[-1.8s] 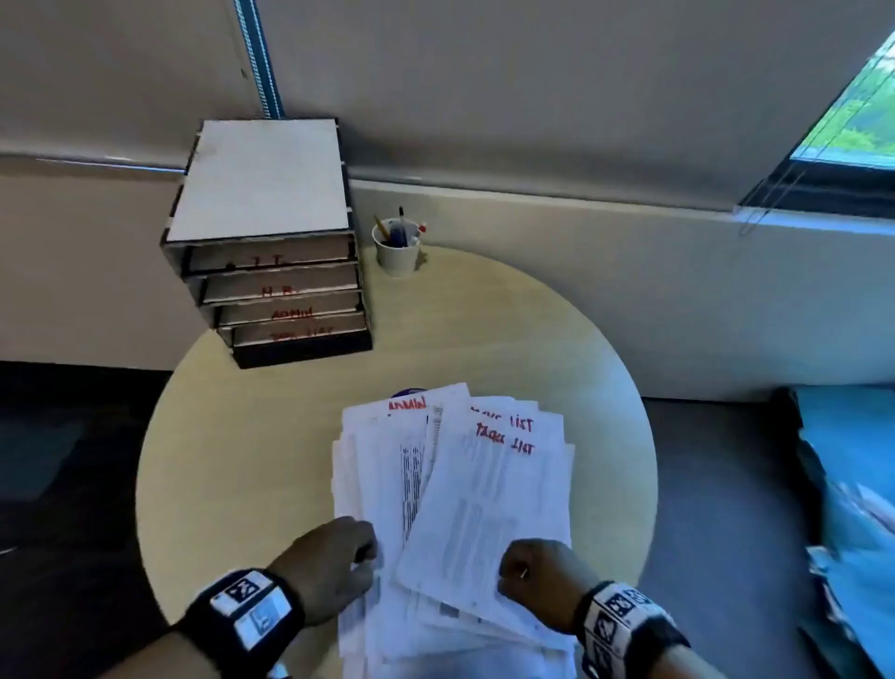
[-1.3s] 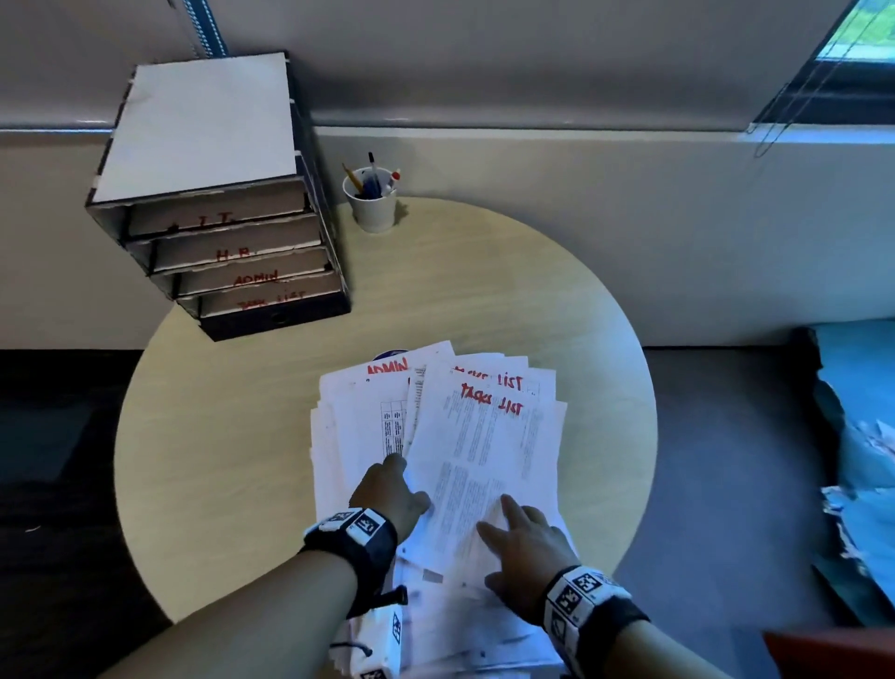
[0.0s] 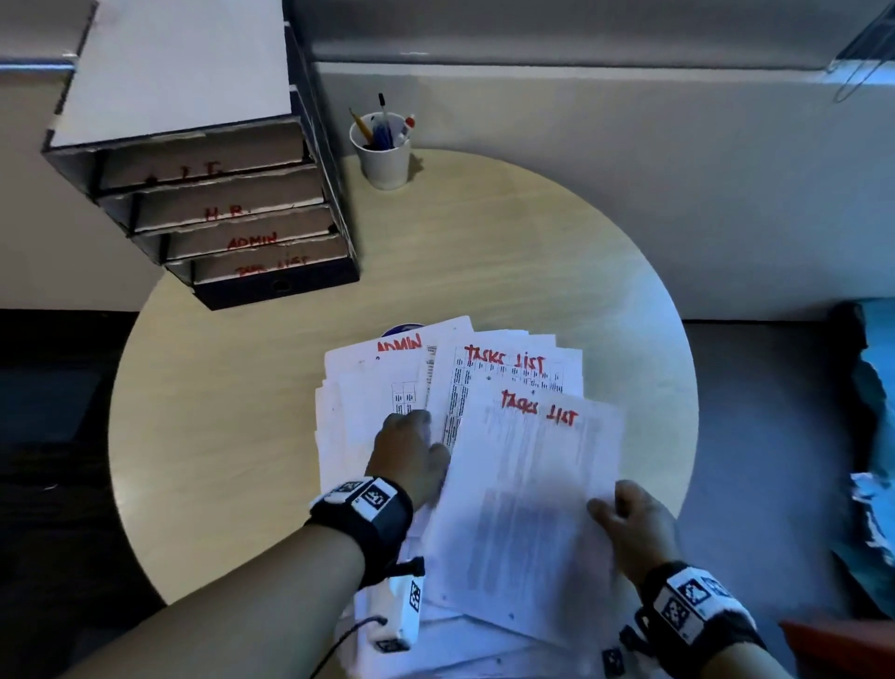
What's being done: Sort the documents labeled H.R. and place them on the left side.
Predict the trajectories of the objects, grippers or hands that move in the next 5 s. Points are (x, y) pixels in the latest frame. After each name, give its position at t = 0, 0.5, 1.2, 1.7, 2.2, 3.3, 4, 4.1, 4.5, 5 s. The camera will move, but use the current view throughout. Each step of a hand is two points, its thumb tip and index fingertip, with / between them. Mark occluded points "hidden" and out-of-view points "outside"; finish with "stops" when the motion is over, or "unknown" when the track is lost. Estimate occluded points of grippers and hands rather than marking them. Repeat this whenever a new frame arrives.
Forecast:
papers labeled Tasks List: (524, 511) (536, 536) (516, 483) (542, 509) (534, 519) (540, 540) (557, 517) (571, 511) hidden hidden
left hand: (439, 442)/(429, 425) (436, 460)/(440, 464) (417, 452)/(415, 463) (452, 461)/(443, 460) (447, 469)/(438, 481) (429, 485)/(424, 484) (466, 474)/(466, 460) (451, 442)/(429, 426) unknown
right hand: (593, 506)/(618, 523) (598, 516)/(616, 530) (584, 471)/(591, 472) (591, 500)/(590, 472) (584, 485)/(585, 480) (618, 483)/(619, 508) (609, 492)/(612, 475) (616, 489)/(630, 472) unknown

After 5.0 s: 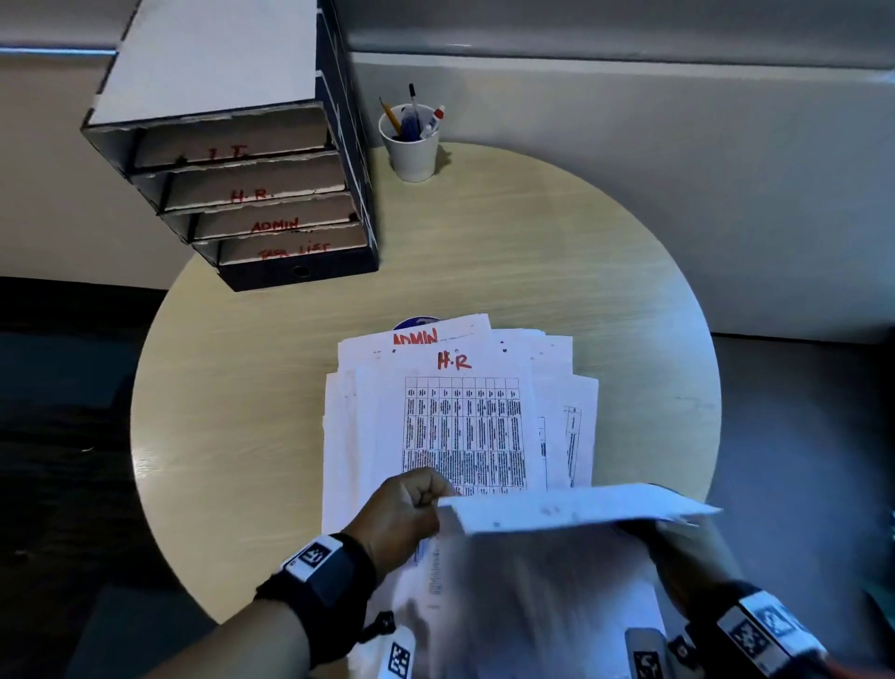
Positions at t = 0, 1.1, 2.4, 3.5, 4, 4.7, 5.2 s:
papers labeled Tasks List: hidden (454, 446) (457, 414) (502, 282) (437, 239) (439, 251) (439, 251)
papers labeled H.R.: (454, 437) (454, 437) (454, 437) (454, 437) (454, 437) (454, 437) (465, 486)

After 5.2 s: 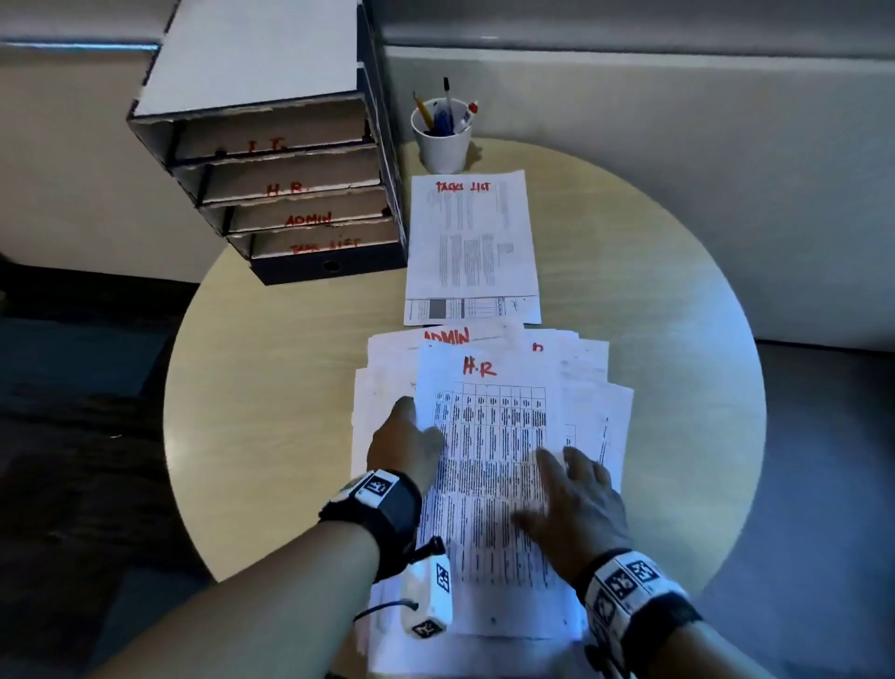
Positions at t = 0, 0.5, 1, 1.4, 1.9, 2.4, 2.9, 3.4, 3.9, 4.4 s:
papers labeled H.R.: (492, 487) (541, 541) (523, 578) (534, 569) (540, 558) (541, 566) (536, 567) stops
left hand: (434, 424)/(418, 410) (406, 428)/(408, 390) (412, 392)/(417, 359) (450, 457)/(459, 451) (424, 429)/(407, 372) (408, 405)/(413, 368) (407, 402)/(405, 385) (420, 417)/(399, 386) (408, 409)/(403, 383) (415, 392)/(411, 394)
right hand: (513, 510)/(541, 441) (602, 482)/(600, 467) (581, 504)/(578, 487) (582, 491)/(589, 479) (582, 497)/(592, 439) (579, 506)/(574, 476) (575, 506)/(572, 478) (574, 504)/(571, 484) (577, 507)/(577, 484) (581, 515)/(581, 500)

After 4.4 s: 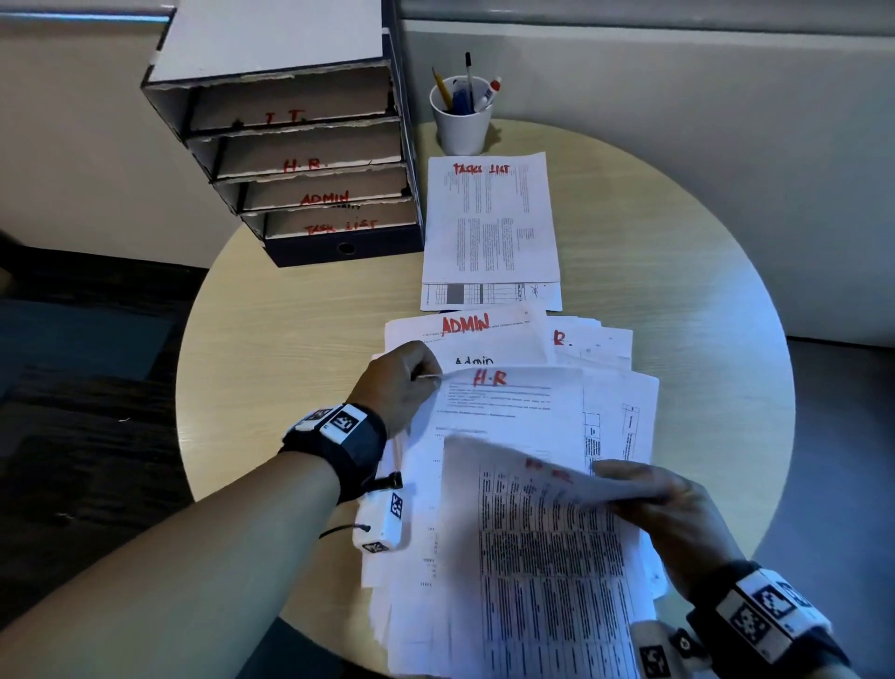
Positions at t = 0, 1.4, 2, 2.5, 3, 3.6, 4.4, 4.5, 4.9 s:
papers labeled H.R.: (543, 560) (548, 574) (528, 537) (534, 545) (541, 555) (572, 559) (554, 480) (538, 473) (535, 445)
left hand: (435, 379)/(432, 380) (442, 412)/(437, 372) (434, 402)/(411, 370) unknown
right hand: (607, 507)/(608, 492) (629, 516)/(640, 520) (577, 469)/(575, 447) unknown

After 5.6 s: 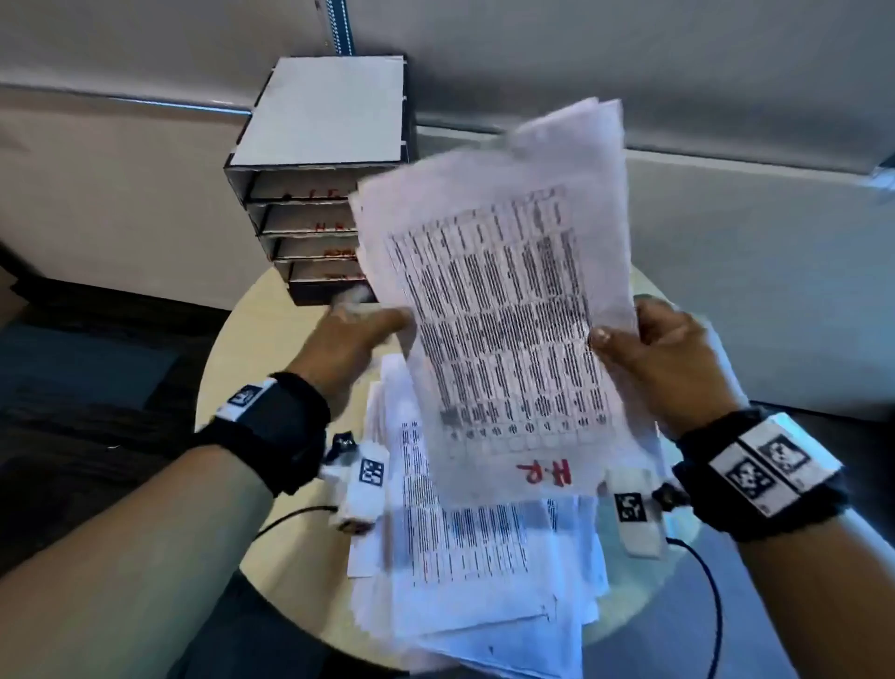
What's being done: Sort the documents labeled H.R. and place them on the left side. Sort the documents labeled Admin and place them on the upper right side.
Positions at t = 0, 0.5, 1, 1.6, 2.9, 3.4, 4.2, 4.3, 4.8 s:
papers labeled H.R.: (503, 315) (488, 369) (471, 387) (487, 362) (256, 391) (276, 391) stops
papers labeled Admin: (464, 539) (464, 539) (464, 539) (464, 539) (464, 539) (464, 539) (469, 468) (482, 478) (497, 487)
left hand: (415, 312)/(395, 304) (412, 350)/(406, 326) (404, 373)/(400, 351) (427, 383)/(430, 372) (216, 449)/(208, 462) (236, 437)/(223, 452) (441, 444)/(424, 420) (450, 451)/(433, 419) (459, 429)/(451, 399)
right hand: (594, 334)/(596, 334) (538, 392)/(548, 384) (527, 392)/(547, 365) (524, 416)/(526, 404) (457, 513)/(457, 483) (456, 499)/(453, 474) (539, 511)/(567, 529) (558, 528)/(579, 551) (559, 538)/(571, 525)

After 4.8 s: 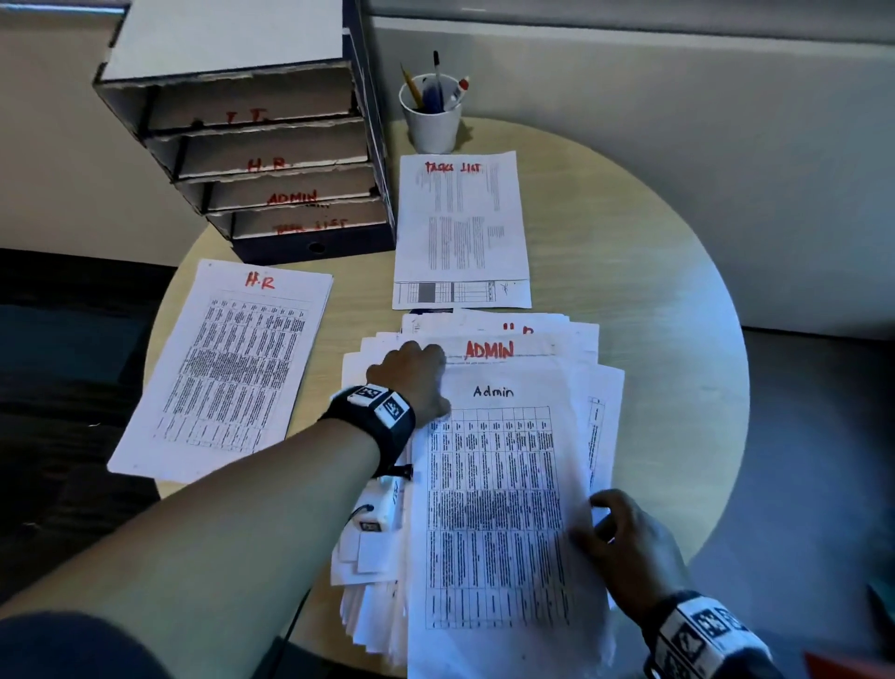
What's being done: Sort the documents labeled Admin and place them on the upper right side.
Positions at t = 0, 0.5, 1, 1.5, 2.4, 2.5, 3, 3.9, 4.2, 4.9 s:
papers labeled Admin: (501, 511) (505, 525) (516, 542) (533, 541) (532, 570) (531, 571) (540, 555) (541, 561) (532, 556) (525, 523)
left hand: (451, 406)/(440, 370) (445, 375)/(440, 379) (408, 395)/(412, 399) (438, 437)/(442, 429) (445, 394)/(440, 391) (448, 399)/(438, 404) (422, 396)/(428, 391) (436, 463)/(445, 467) (438, 440)/(456, 444) (439, 381)/(432, 389)
right hand: (572, 525)/(586, 510) (566, 456)/(603, 407) (611, 410)/(604, 427) (604, 478)/(599, 470) (575, 499)/(583, 498) (574, 493)/(584, 485) (601, 477)/(599, 454) (592, 506)/(601, 485) (593, 478)/(594, 443) (580, 455)/(598, 411)

